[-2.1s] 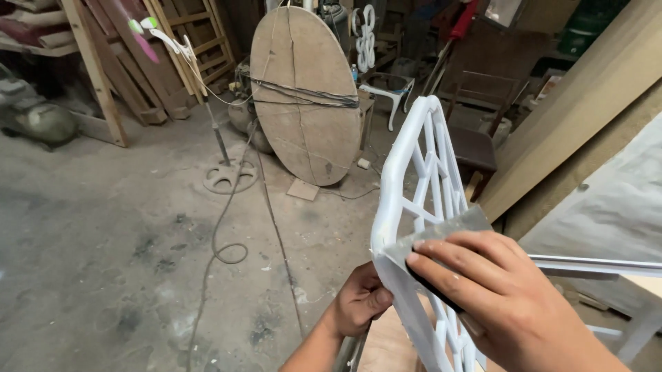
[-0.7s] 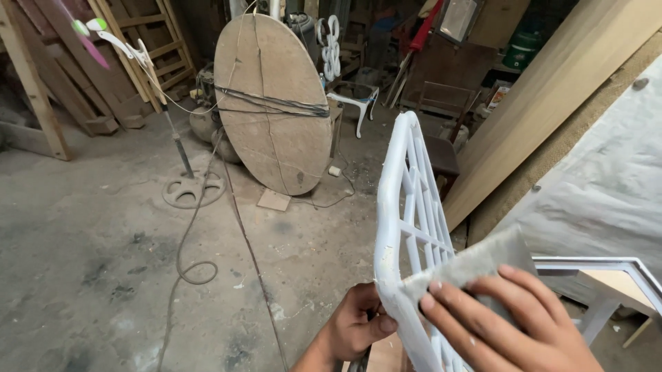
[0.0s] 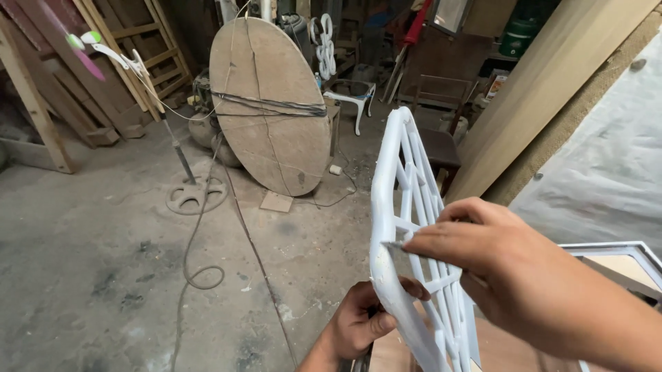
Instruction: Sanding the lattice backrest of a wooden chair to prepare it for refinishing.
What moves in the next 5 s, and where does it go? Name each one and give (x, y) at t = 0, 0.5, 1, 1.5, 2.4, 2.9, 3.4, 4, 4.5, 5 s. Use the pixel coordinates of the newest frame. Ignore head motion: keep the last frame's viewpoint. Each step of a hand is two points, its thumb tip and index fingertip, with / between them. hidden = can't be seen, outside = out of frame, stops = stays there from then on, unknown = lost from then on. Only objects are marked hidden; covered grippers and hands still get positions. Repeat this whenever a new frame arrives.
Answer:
white lattice-back wooden chair: (437, 279) (426, 285) (426, 257) (454, 250) (467, 230) (457, 263) (450, 230) (443, 232) (445, 234) (452, 248)
metal putty scraper with wooden grip: (409, 245) (409, 252) (504, 245) (486, 216) (405, 184) (403, 178) (431, 164) (418, 178) (431, 140) (458, 154)
left hand: (394, 318)/(417, 298) (379, 315)/(405, 294) (372, 322)/(387, 289) (376, 313)/(373, 281) (373, 314)/(370, 286) (378, 313)/(371, 289) (374, 312)/(368, 288) (379, 312)/(375, 287) (398, 310)/(393, 284) (405, 323)/(401, 286)
right hand: (473, 264)/(406, 246) (446, 293)/(395, 256) (508, 256)/(502, 250) (493, 228)/(505, 226) (403, 194)/(390, 166) (415, 191)/(401, 161) (440, 161)/(409, 168) (429, 186)/(398, 169) (423, 173)/(401, 170) (432, 185)/(414, 174)

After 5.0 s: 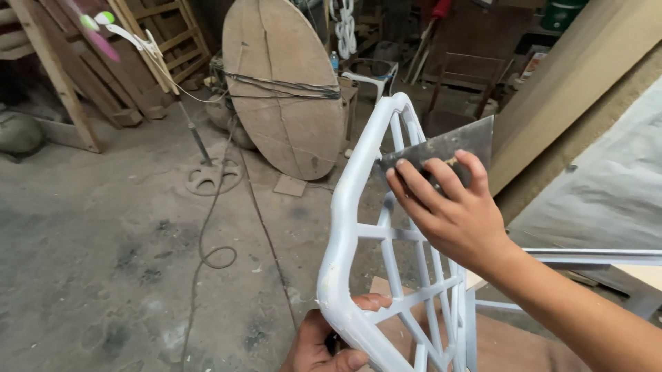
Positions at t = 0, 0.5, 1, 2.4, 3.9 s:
white lattice-back wooden chair: (429, 263) (424, 264) (421, 262) (433, 237) (439, 232)
metal putty scraper with wooden grip: (447, 150) (440, 160) (449, 154) (467, 175) (359, 192)
left hand: (361, 351)/(369, 303) (366, 353)/(378, 305) (367, 356)/(378, 307) (357, 323)/(371, 303) (332, 331)/(343, 297)
right hand: (415, 186)/(394, 173) (415, 196)/(389, 183) (419, 193)/(393, 179) (487, 194)/(471, 180) (370, 211)/(356, 183)

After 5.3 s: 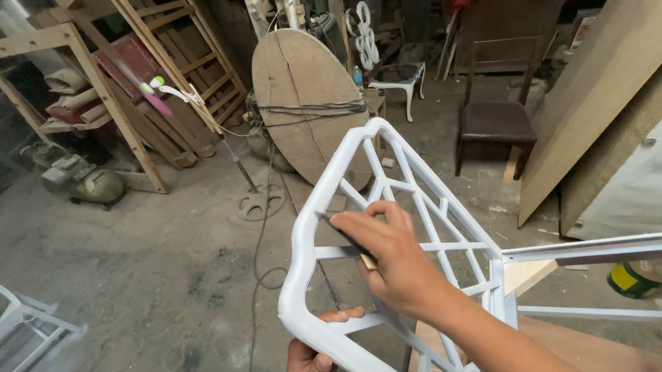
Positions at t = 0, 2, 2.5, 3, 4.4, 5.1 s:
white lattice-back wooden chair: (445, 253) hidden outside (568, 355) outside outside
metal putty scraper with wooden grip: (346, 234) outside hidden hidden hidden hidden

